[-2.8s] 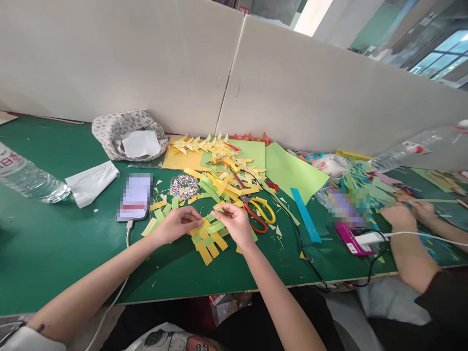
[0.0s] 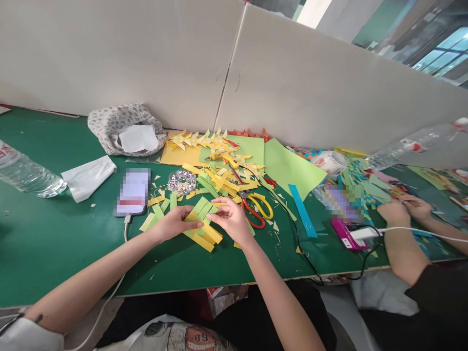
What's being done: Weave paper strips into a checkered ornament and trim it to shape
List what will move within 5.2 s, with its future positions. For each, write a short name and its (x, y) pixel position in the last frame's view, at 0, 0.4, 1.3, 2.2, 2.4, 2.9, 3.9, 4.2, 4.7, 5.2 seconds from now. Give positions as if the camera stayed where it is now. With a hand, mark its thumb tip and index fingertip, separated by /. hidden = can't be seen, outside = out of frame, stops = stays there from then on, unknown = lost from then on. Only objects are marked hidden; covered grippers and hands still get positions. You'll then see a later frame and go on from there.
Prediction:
yellow and green woven paper piece: (203, 223) (198, 211) (199, 213) (193, 201) (194, 201) (196, 200) (199, 204) stops
left hand: (204, 227)/(194, 224) (201, 214)/(201, 204) (203, 220)/(202, 212) (198, 210)/(198, 203) (199, 215)/(200, 202) (200, 215)/(198, 203) (202, 220)/(201, 207) stops
right hand: (209, 215)/(212, 204) (207, 217)/(212, 199) (215, 206)/(219, 194) (208, 213)/(208, 207) (210, 213)/(208, 208) (211, 210)/(209, 208) (211, 212)/(225, 204) (210, 214)/(222, 196) (209, 212)/(222, 192) (221, 201)/(222, 190)

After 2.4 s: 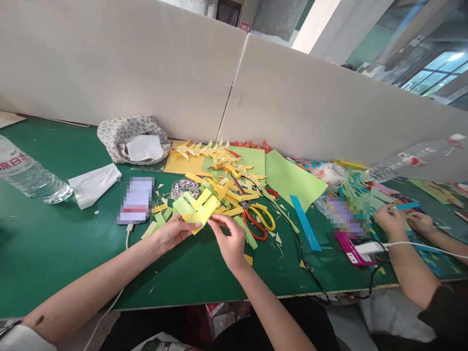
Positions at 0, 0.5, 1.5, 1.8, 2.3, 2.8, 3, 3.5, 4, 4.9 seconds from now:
yellow and green woven paper piece: (197, 211) (198, 209) (202, 214) (202, 215) (203, 215) (201, 215) (205, 223) (202, 229) (202, 231) (208, 235)
left hand: (202, 225)/(203, 212) (202, 224)/(200, 213) (205, 230)/(203, 217) (205, 230)/(203, 216) (205, 230)/(202, 216) (205, 227)/(200, 217) (210, 238)/(206, 223) (204, 219)/(201, 225) (204, 222)/(200, 229) (208, 234)/(205, 228)
right hand: (212, 223)/(211, 218) (214, 220)/(211, 218) (213, 222)/(227, 214) (212, 224)/(225, 206) (212, 222)/(224, 202) (224, 211)/(224, 200) (217, 216)/(227, 198) (210, 223)/(217, 204) (207, 227)/(212, 206) (210, 228)/(216, 204)

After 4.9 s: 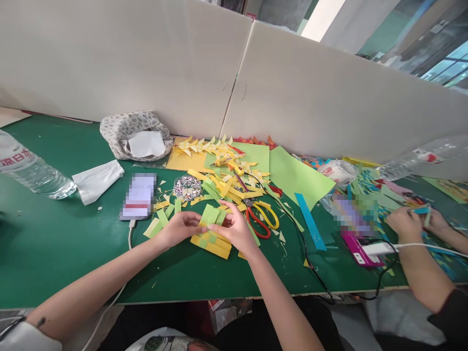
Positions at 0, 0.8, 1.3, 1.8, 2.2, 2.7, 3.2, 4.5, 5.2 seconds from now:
yellow and green woven paper piece: (210, 233) (213, 236) (209, 232) (209, 232) (208, 232) (202, 221) (202, 222) (205, 218) (209, 234)
left hand: (210, 232)/(207, 226) (209, 228)/(208, 223) (208, 231)/(206, 225) (210, 236)/(210, 222) (210, 238)/(212, 220) (205, 218)/(205, 218) (204, 217)/(203, 219) (204, 215)/(200, 214) (209, 229)/(204, 229)
right hand: (212, 226)/(219, 201) (212, 225)/(219, 202) (214, 224)/(222, 200) (212, 222)/(218, 204) (213, 222)/(219, 203) (218, 222)/(222, 204) (223, 215)/(230, 198) (213, 222)/(220, 204) (210, 230)/(214, 207)

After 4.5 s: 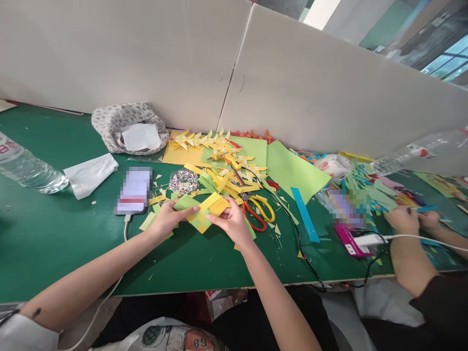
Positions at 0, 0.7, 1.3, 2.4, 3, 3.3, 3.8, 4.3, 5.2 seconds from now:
yellow and green woven paper piece: (202, 212) (205, 227) (205, 224) (206, 228) (202, 226) (201, 226) (202, 225) stops
left hand: (200, 208)/(197, 207) (206, 222)/(201, 223) (205, 218)/(200, 219) (204, 227)/(202, 223) (206, 228)/(206, 222) (207, 225)/(205, 223) (207, 227)/(207, 219) (206, 224)/(208, 218) (204, 219)/(197, 222)

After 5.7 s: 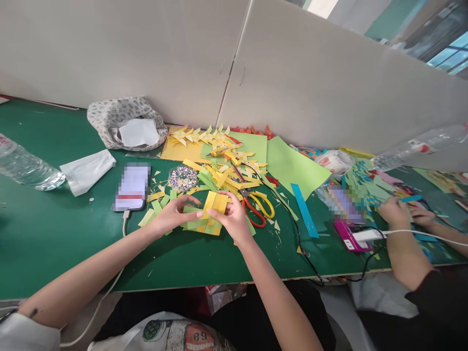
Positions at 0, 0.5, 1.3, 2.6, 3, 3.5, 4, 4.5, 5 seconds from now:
yellow and green woven paper piece: (207, 214) (219, 203) (199, 218) (198, 220) (199, 221) (197, 212) (200, 219) (206, 224) (202, 225)
left hand: (204, 213)/(200, 206) (204, 219)/(200, 204) (201, 213)/(181, 218) (201, 216)/(180, 216) (202, 215)/(183, 219) (200, 209)/(192, 213) (202, 218)/(191, 220) (204, 223)/(201, 215) (204, 226)/(201, 217)
right hand: (209, 211)/(219, 193) (229, 199)/(243, 188) (205, 215)/(213, 197) (202, 218)/(210, 199) (207, 215)/(212, 198) (209, 215)/(216, 196) (205, 218)/(210, 200) (206, 215)/(213, 198) (204, 214)/(212, 198)

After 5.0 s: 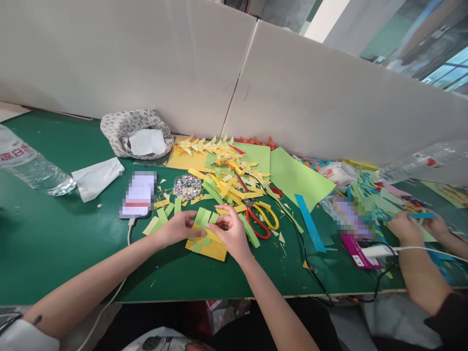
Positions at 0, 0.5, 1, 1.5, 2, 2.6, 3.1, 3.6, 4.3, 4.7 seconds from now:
yellow and green woven paper piece: (206, 235) (206, 230) (204, 228) (201, 214) (208, 231) (206, 231) (206, 228) (207, 229) (206, 231) (204, 233)
left hand: (208, 236)/(205, 227) (209, 233)/(207, 222) (205, 221)/(192, 227) (198, 211)/(198, 211) (196, 231)/(215, 236) (206, 221)/(205, 218) (204, 216)/(204, 213) (205, 217)/(205, 217) (207, 220)/(206, 221) (206, 221)/(206, 221)
right hand: (209, 224)/(216, 208) (210, 222)/(217, 206) (210, 223)/(216, 206) (225, 210)/(232, 201) (216, 219)/(224, 203) (212, 222)/(217, 207) (220, 215)/(223, 207) (221, 213)/(222, 214) (219, 218)/(220, 220) (217, 219)/(219, 224)

